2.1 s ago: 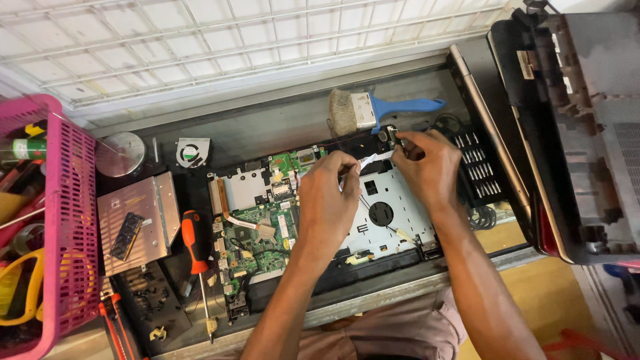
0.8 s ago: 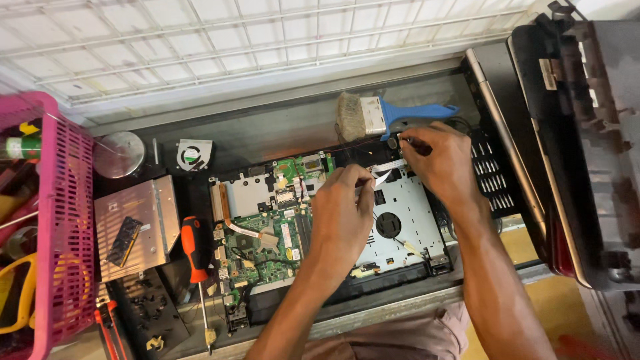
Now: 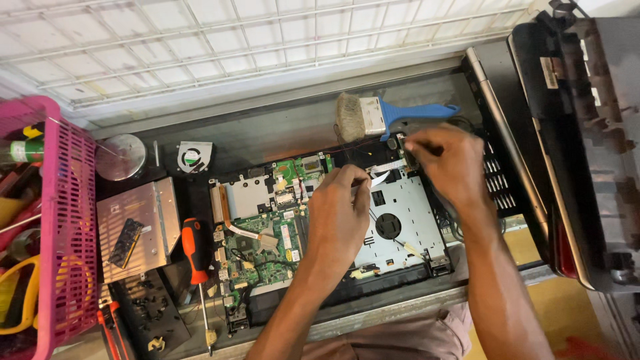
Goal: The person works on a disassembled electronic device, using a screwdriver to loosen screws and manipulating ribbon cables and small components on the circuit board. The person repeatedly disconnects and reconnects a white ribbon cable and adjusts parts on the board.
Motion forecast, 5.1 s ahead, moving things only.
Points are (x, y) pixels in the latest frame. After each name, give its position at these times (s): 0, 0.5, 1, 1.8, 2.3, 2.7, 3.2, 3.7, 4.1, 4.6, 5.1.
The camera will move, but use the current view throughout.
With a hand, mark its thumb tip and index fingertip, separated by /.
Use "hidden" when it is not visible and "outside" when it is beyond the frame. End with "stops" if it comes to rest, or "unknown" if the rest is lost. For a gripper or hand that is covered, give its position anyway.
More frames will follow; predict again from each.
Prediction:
white ribbon cable: (378, 180) (378, 178) (374, 167) (356, 167) (366, 204) (365, 201) (349, 206) (351, 206) (351, 201) (358, 188) (359, 171)
thin black wires with masking tape: (394, 239) (394, 239) (394, 239) (394, 239) (394, 239) (394, 239) (396, 241) (372, 211) (368, 211) (368, 215) (366, 231)
left hand: (363, 183)/(367, 179) (363, 182)/(368, 181) (354, 178)/(361, 171) (330, 174)/(334, 164) (345, 198)/(362, 186) (348, 212)/(353, 199) (307, 181)/(314, 172) (300, 177)/(308, 168) (319, 188)/(328, 174) (339, 203)/(339, 200) (344, 175)/(346, 172)
right hand: (407, 146)/(406, 141) (417, 140)/(413, 137) (413, 148)/(419, 151) (392, 158)/(389, 154) (385, 165)/(379, 161) (384, 167)/(381, 167) (364, 226)/(379, 224) (377, 222)/(384, 222) (377, 227)/(381, 216) (376, 230)/(377, 221) (372, 235)/(364, 238)

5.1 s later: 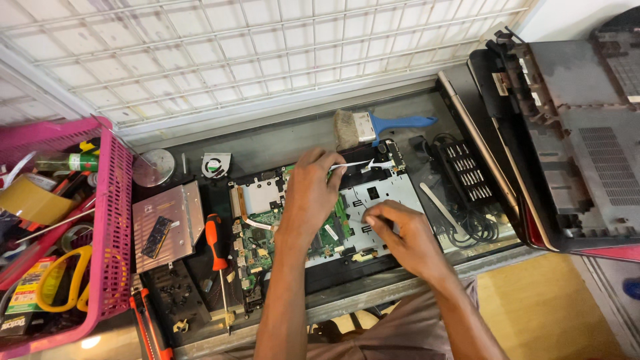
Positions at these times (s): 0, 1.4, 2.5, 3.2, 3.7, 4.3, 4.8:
white ribbon cable: (355, 164) (353, 196) (339, 197) (342, 195) (337, 193) (343, 175) (347, 169)
thin black wires with masking tape: (364, 216) (347, 303) (373, 290) stops
left hand: (343, 168)/(345, 166) (314, 177)/(327, 169) (309, 182)/(314, 172) (320, 191)/(317, 181) (325, 183)/(323, 173) (316, 196)/(324, 190) (318, 191)/(323, 193)
right hand: (369, 216)/(362, 220) (371, 286)/(352, 292) (342, 198)/(332, 185) (340, 202)/(338, 191) (339, 194)/(337, 186) (344, 175)/(340, 171) (351, 166)/(345, 164)

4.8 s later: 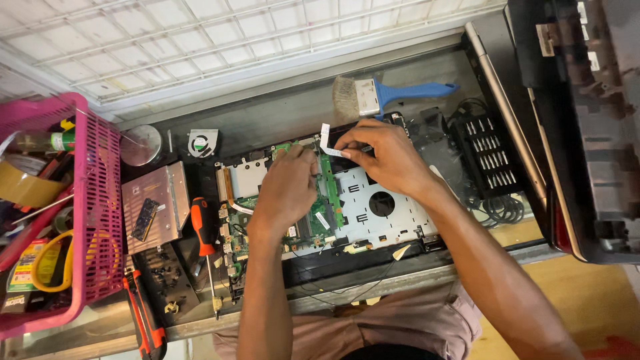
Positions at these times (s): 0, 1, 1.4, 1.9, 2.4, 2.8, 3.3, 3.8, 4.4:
white ribbon cable: (338, 153) (355, 138) (357, 131) (356, 143) (358, 145) (357, 143) (360, 147) (361, 142) (353, 192)
left hand: (309, 176)/(315, 177) (337, 166)/(316, 175) (340, 194)/(339, 181) (338, 197)/(341, 176) (337, 184)/(334, 171) (340, 229)/(332, 182) (349, 231)/(337, 180) (337, 180)/(315, 172) (313, 210)/(307, 202)
right hand: (344, 149)/(336, 147) (356, 134)/(353, 130) (361, 126)/(358, 123) (359, 130)/(356, 128) (360, 131)/(355, 127) (360, 130)/(354, 128) (359, 134)/(355, 133) (360, 131)/(359, 128) (352, 149)/(352, 142)

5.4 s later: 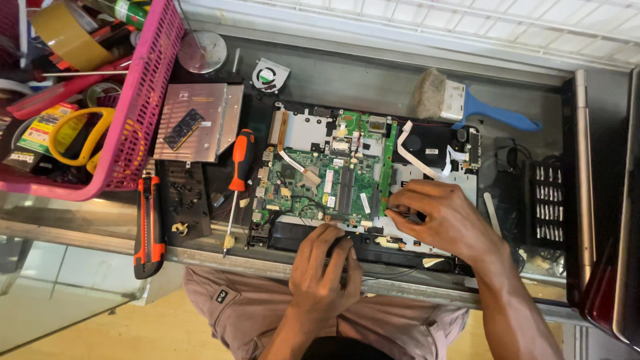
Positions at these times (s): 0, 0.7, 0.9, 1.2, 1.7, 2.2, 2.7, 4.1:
left hand: (348, 250)/(349, 244) (350, 249)/(353, 235) (358, 248)/(358, 228) (356, 249)/(359, 228) (355, 251)/(358, 231) (354, 251)/(357, 230) (354, 249)/(356, 227) (350, 250)/(361, 229)
right hand: (387, 212)/(390, 210) (382, 213)/(390, 211) (385, 210)/(391, 215) (387, 212)/(393, 220) (392, 217)/(395, 217) (380, 226)/(376, 177) (381, 222)/(374, 175) (381, 221)/(381, 186)

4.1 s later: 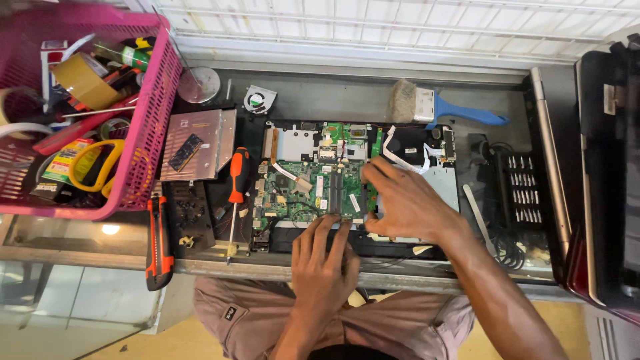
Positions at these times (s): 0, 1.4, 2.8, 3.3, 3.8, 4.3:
white ribbon cable: (404, 164) (404, 164) (404, 164) (404, 164) (404, 164) (384, 172)
narrow green circuit board strip: (375, 174) (373, 173) (374, 161) (369, 165) (359, 174) (281, 200)
left hand: (342, 244)/(350, 223) (356, 178)/(384, 171) (368, 230)/(357, 203) (364, 228)/(359, 202) (365, 232)/(355, 204) (278, 206)/(283, 210)
right hand: (370, 217)/(367, 186) (374, 209)/(377, 204) (367, 166)/(380, 168) (363, 171)/(376, 166) (368, 189)/(367, 183) (403, 182)/(396, 168)

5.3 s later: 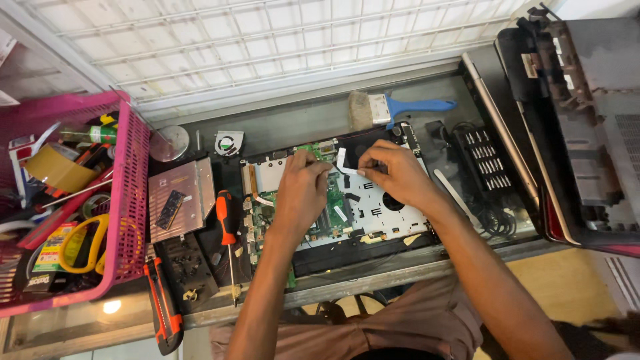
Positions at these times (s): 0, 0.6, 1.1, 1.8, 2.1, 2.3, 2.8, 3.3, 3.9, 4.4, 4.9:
right hand: (360, 169)/(360, 167) (361, 168)/(360, 161) (361, 170)/(360, 162) (351, 175)/(353, 170) (356, 171)/(354, 166) (356, 171)/(353, 166) (350, 170)/(347, 167) (348, 169)/(344, 166) (349, 178)/(350, 179) (345, 177)/(341, 173) (346, 177)/(347, 174)

